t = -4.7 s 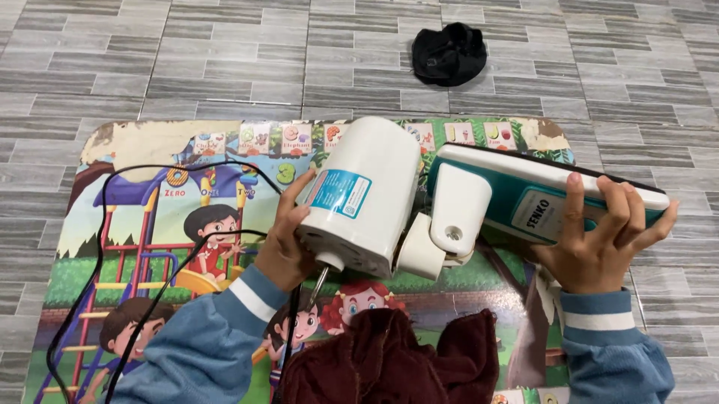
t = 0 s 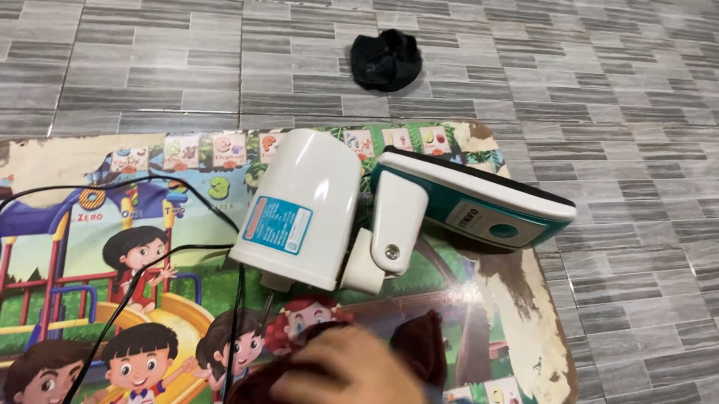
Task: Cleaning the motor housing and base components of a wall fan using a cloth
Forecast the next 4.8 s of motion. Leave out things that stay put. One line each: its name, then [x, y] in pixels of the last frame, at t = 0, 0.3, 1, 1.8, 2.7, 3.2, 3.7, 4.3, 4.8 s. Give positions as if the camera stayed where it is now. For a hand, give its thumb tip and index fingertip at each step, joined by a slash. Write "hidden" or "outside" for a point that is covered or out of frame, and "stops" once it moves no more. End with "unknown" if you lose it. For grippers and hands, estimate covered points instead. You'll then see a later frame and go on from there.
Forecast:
white and teal wall fan body: [365, 211] [365, 211] [338, 196] [351, 204] [353, 219] [354, 223] [354, 222] [359, 227] [368, 217]
dark maroon cloth: [393, 353] [385, 356] [389, 218] [399, 256] [401, 288] [426, 192] [411, 183] [407, 191] [428, 229]
right hand: [313, 375]/[296, 353] outside/[290, 374] [358, 218]/[383, 173] [403, 193]/[392, 160] [408, 203]/[425, 202] [427, 202]/[447, 208] [417, 197]/[424, 183] [415, 205]/[421, 187] [438, 236]/[448, 249]

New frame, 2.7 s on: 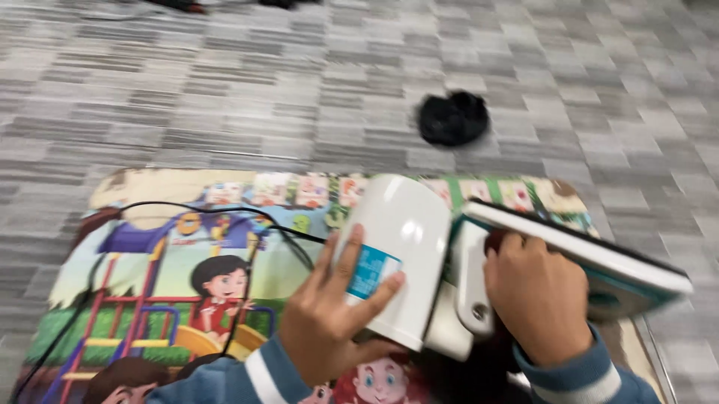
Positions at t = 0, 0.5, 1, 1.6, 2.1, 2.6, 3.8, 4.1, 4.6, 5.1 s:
white and teal wall fan body: [444, 264] [445, 268] [445, 267] [451, 273] [461, 264] [455, 261] [458, 256] [459, 257] [460, 257] [428, 258]
dark maroon cloth: [483, 348] [512, 245] [494, 233] [490, 241] [507, 285] [491, 283] [462, 346] [458, 372] [459, 349] [443, 322]
left hand: [407, 340]/[404, 275] [410, 345]/[409, 281] [409, 354]/[412, 290] [409, 351]/[411, 289] [412, 343]/[414, 285] [411, 338]/[410, 279] [396, 329]/[408, 271] [397, 326]/[408, 274] [395, 319]/[390, 256] [395, 323]/[366, 278]
right hand: [496, 254]/[516, 255] [512, 256]/[534, 265] [500, 249]/[508, 235] [500, 256]/[507, 239] [519, 295]/[530, 311] [495, 305]/[491, 266] [464, 303]/[469, 295] [461, 311]/[470, 296] [467, 350]/[461, 308] [420, 238]/[425, 216]

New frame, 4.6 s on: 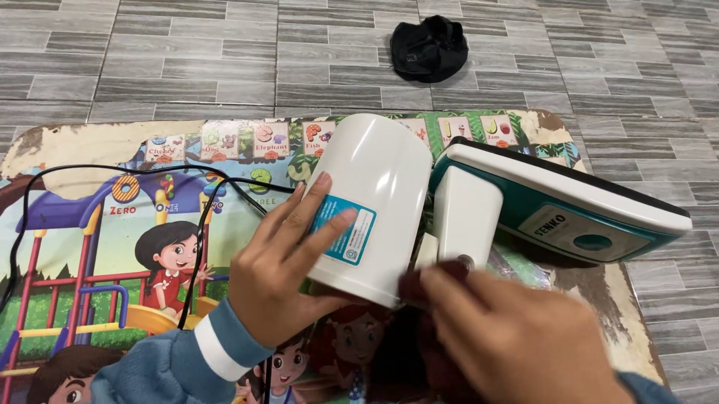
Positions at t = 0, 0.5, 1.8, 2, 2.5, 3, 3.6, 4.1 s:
white and teal wall fan body: [433, 211] [397, 214] [432, 241] [416, 242] [441, 209] [449, 217] [443, 210] [409, 236]
dark maroon cloth: [433, 309] [414, 282] [600, 234] [444, 218] [437, 239] [451, 272] [450, 250] [443, 242]
left hand: [364, 282]/[352, 214] [363, 287]/[328, 241] [380, 322]/[347, 271] [384, 328]/[346, 281] [376, 319]/[346, 271] [347, 290]/[339, 275] [373, 319]/[348, 266] [376, 318]/[349, 269]
right hand: [441, 309]/[434, 266] [387, 191]/[390, 166] [705, 204]/outside [428, 182]/[402, 162] [389, 271]/[373, 239] [390, 302]/[374, 284] [387, 285]/[377, 254] [393, 143]/[397, 122]

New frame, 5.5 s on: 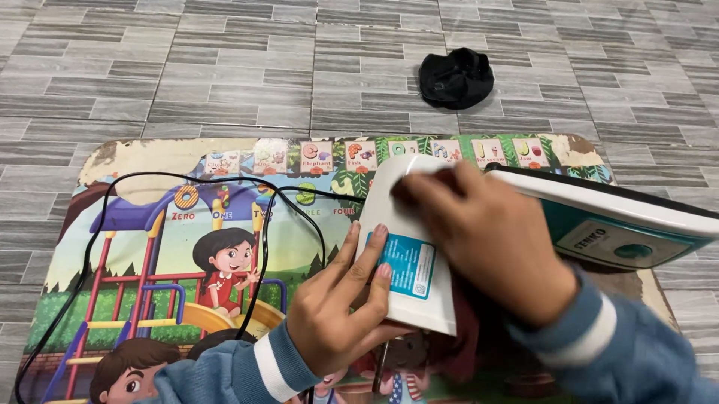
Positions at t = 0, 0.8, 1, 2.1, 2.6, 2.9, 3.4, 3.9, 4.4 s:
white and teal wall fan body: [433, 247] [478, 232] [482, 238] [479, 258] [479, 260] [473, 257] stops
dark maroon cloth: [461, 281] [479, 291] [488, 322] [480, 357] [461, 356] [488, 364] [489, 370] [463, 358] [489, 360]
left hand: [409, 322]/[388, 278] [376, 319]/[390, 271] [374, 293]/[380, 271] [388, 297]/[401, 248] [389, 308]/[405, 259] [380, 300]/[396, 250] [375, 296]/[388, 244] [378, 296]/[395, 245] [382, 300]/[396, 249]
right hand: [421, 207]/[411, 175] [436, 343]/[412, 299] [452, 385]/[427, 348] [463, 369]/[448, 371] [430, 366]/[423, 366] [442, 363]/[443, 368] [402, 371]/[411, 359] [428, 370]/[431, 368] [450, 364]/[447, 357]

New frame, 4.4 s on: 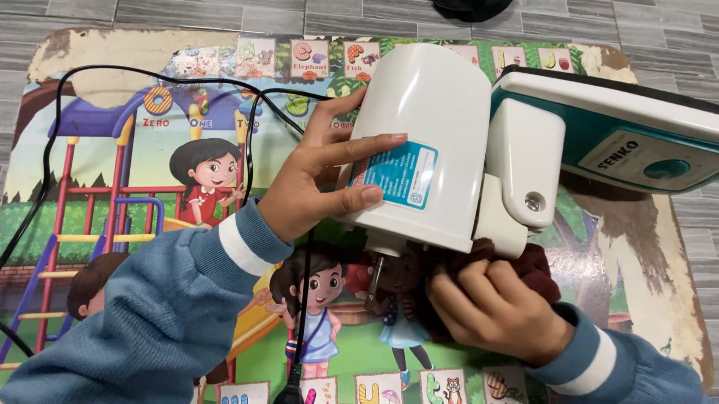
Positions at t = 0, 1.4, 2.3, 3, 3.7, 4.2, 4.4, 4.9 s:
dark maroon cloth: [489, 269] [490, 275] [489, 280] [455, 278] [454, 281] [436, 272] [431, 268] [438, 272]
right hand: [448, 275]/[446, 267] [423, 278]/[412, 260] [413, 286]/[405, 265] [408, 311]/[386, 294] [372, 328]/[363, 321] [402, 317]/[398, 305] [399, 297]/[364, 272] [382, 299]/[370, 290]

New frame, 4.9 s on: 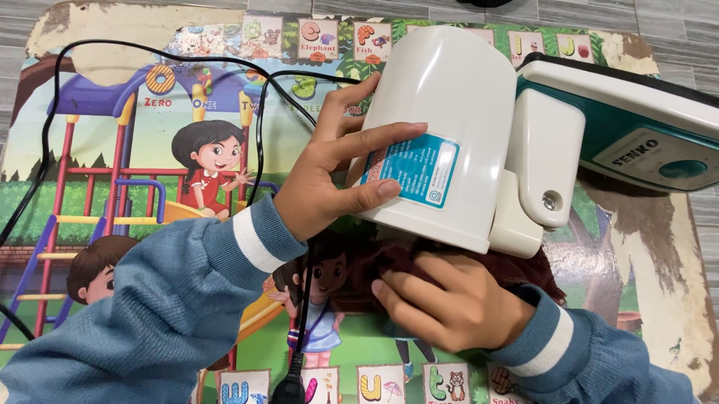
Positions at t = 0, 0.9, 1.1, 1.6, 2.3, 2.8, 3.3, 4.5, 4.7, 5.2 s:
white and teal wall fan body: [508, 140] [509, 141] [511, 141] [514, 143] [516, 141] [520, 143] [520, 147] [517, 147] [519, 148] [522, 151]
dark maroon cloth: [449, 267] [468, 272] [476, 275] [487, 275] [472, 277] [481, 272] [480, 272] [480, 273] [480, 272] [488, 275]
left hand: [399, 191]/[418, 134] [397, 191]/[419, 136] [402, 197]/[421, 140] [401, 195]/[423, 139] [402, 193]/[423, 139] [403, 191]/[425, 139] [407, 194]/[427, 141] stops
right hand: [390, 293]/[378, 283] [396, 288]/[366, 276] [382, 290]/[368, 281] [379, 295]/[373, 288] [384, 327]/[370, 322] [404, 302]/[374, 276] [402, 296]/[394, 288] [400, 296]/[388, 285] [401, 296]/[387, 283] [396, 296]/[378, 289]

